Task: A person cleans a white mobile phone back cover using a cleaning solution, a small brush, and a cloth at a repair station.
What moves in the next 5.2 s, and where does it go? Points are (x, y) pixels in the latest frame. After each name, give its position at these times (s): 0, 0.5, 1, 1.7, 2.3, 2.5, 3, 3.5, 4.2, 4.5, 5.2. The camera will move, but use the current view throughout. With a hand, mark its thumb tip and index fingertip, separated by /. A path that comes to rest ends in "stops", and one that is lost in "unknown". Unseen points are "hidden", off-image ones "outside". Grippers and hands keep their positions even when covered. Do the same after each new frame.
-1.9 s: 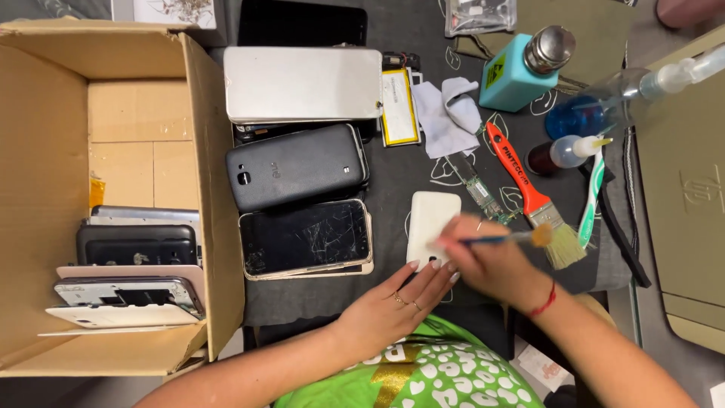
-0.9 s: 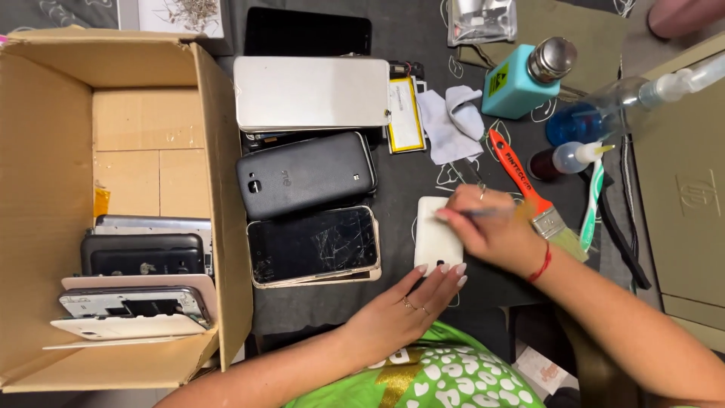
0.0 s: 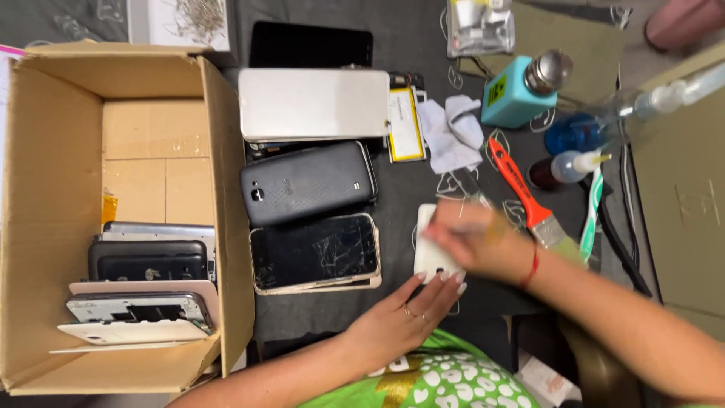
thin blue-handled brush: (464, 230) (466, 206) (485, 243) (551, 204) (533, 216) stops
small needle-tip bottle of dark liquid: (560, 170) (560, 170) (560, 170) (560, 170) (560, 170) (565, 170) (518, 257) (534, 258) (603, 199) (572, 177) (570, 178)
black cleaning brush: (618, 243) (618, 243) (618, 243) (618, 243) (618, 243) (618, 243) (618, 243) (618, 243) (618, 243) (618, 243) (655, 243)
right hand: (425, 232)/(443, 242) (430, 209)/(449, 217) (443, 241)/(449, 247) (505, 219)/(506, 227) (557, 182)/(597, 187) (543, 176)/(582, 192) (503, 278)/(507, 241) (518, 275)/(518, 250) (583, 214)/(612, 190) (548, 197)/(589, 168) (659, 271)/(669, 271)

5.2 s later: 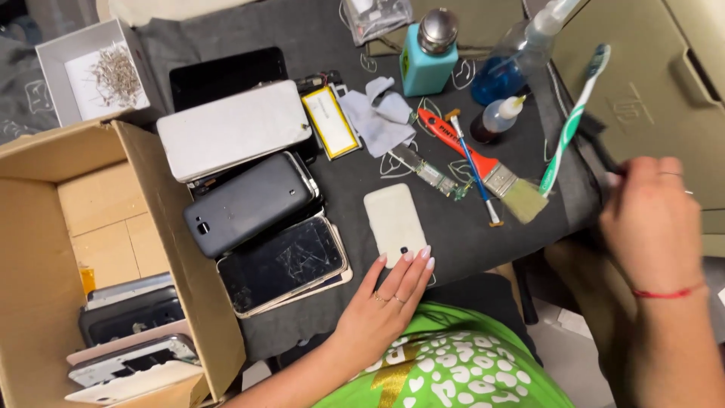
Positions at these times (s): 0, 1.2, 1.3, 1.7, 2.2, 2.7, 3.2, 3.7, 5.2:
black cleaning brush: (604, 156) (394, 207) (409, 242) (414, 240) (409, 212) (394, 230) (421, 222) (417, 199) (410, 214)
left hand: (410, 296)/(432, 266) (391, 283)/(414, 258) (389, 287)/(413, 259) (389, 285)/(413, 258) (388, 286)/(415, 258) (387, 286)/(416, 259) (388, 284)/(415, 258) (395, 276)/(416, 256) (397, 278)/(415, 260)
right hand: (619, 182)/(629, 178) (448, 230)/(414, 201) (458, 269)/(425, 237) (470, 275)/(434, 239) (466, 242)/(433, 213) (453, 254)/(413, 230) (470, 258)/(440, 222) (455, 237)/(434, 207) (437, 241)/(440, 215)

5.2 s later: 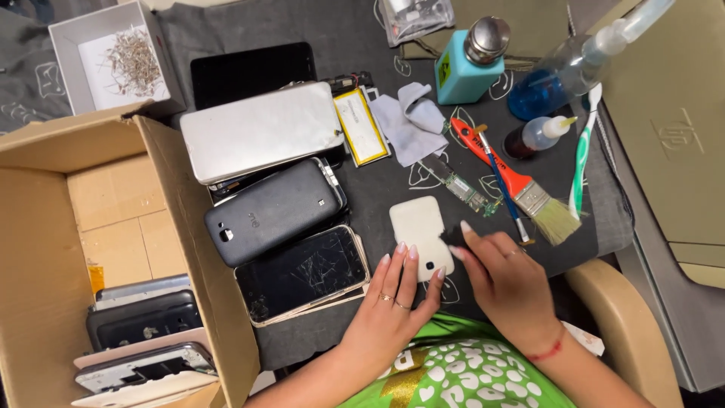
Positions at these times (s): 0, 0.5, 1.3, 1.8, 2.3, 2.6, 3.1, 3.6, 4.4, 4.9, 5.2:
black cleaning brush: (458, 240) (432, 235) (431, 262) (443, 211) (471, 228) (578, 193) (604, 190) stops
small white cloth: (420, 108) (420, 108) (420, 108) (420, 108) (420, 108) (420, 108) (420, 108) (411, 100) (432, 218) (432, 224) (419, 190)
left hand: (418, 292)/(440, 275) (411, 300)/(441, 275) (412, 301)/(436, 278) (415, 298)/(439, 277) (414, 298)/(440, 275) (404, 301)/(441, 272) (415, 297)/(440, 273) (413, 300)/(439, 272) (416, 301)/(438, 272) (417, 305)/(443, 280) (431, 300)/(443, 281)
right hand: (461, 255)/(465, 228) (470, 249)/(425, 229) (453, 266)/(412, 246) (485, 227)/(441, 203) (500, 240)/(459, 218) (582, 210)/(573, 156) (535, 176)/(549, 158) (421, 117)/(400, 83) (452, 250)/(416, 240) (440, 273)/(418, 238) (425, 234)/(406, 204)

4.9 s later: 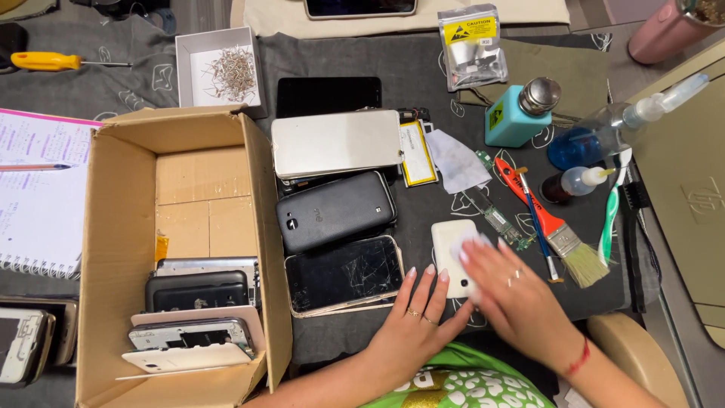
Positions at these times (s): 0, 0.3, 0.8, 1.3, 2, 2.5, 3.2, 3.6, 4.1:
small white cloth: (469, 248) (461, 215) (478, 267) (441, 216) (465, 266) (438, 239) (446, 256) (456, 212) (449, 253)
left hand: (444, 324)/(473, 302) (459, 320)/(475, 301) (451, 321)/(472, 299) (454, 315)/(458, 305) (448, 324)/(463, 306) (442, 321)/(455, 313) (443, 320)/(455, 313) (447, 319)/(469, 301) (441, 320)/(454, 309)
right hand: (473, 292)/(458, 256) (464, 253)/(451, 224) (468, 324)/(467, 282) (424, 266)/(421, 227) (456, 318)/(447, 278) (439, 287)/(423, 261) (452, 295)/(431, 273) (456, 246)/(439, 225) (454, 292)/(433, 272)

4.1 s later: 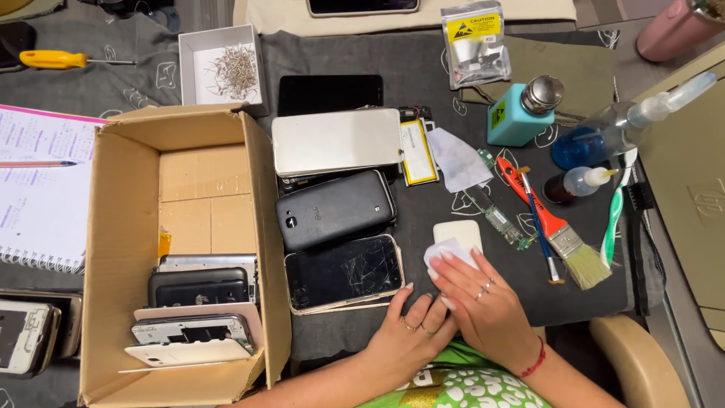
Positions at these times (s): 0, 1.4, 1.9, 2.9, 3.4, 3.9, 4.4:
small white cloth: (447, 256) (467, 282) (473, 282) (473, 229) (476, 244) (463, 221) (481, 266)
left hand: (439, 324)/(452, 313) (447, 326)/(455, 309) (446, 317)/(456, 284) (450, 312)/(456, 295) (444, 316)/(461, 288) (443, 313)/(451, 293) (443, 314)/(459, 288)
right hand: (451, 296)/(431, 275) (451, 343)/(450, 303) (454, 335)/(453, 303) (455, 287)/(453, 240) (463, 304)/(459, 258) (441, 285)/(445, 238) (478, 319)/(468, 284)

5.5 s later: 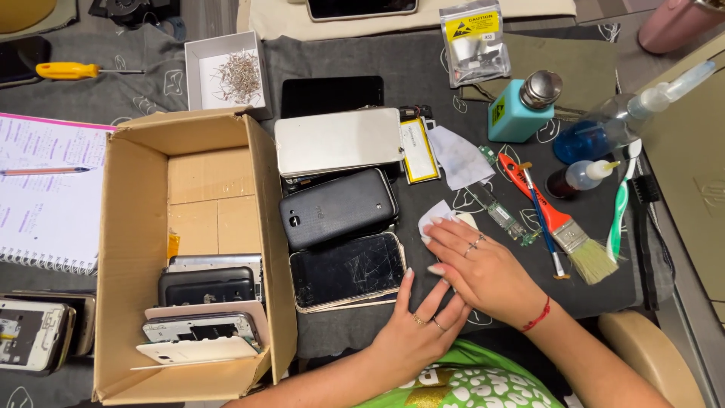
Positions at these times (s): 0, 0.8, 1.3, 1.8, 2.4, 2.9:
small white cloth: (438, 220) (480, 274) (475, 232) (437, 228) (491, 264) (510, 278)
left hand: (455, 319)/(470, 304) (446, 322)/(461, 308) (446, 322)/(465, 303) (445, 323)/(461, 313) (443, 326)/(467, 305) (474, 318)/(474, 293)
right hand: (438, 265)/(426, 244) (468, 331)/(465, 296) (465, 272)/(459, 243) (434, 274)/(422, 252) (485, 299)/(475, 276) (528, 288)/(512, 281)

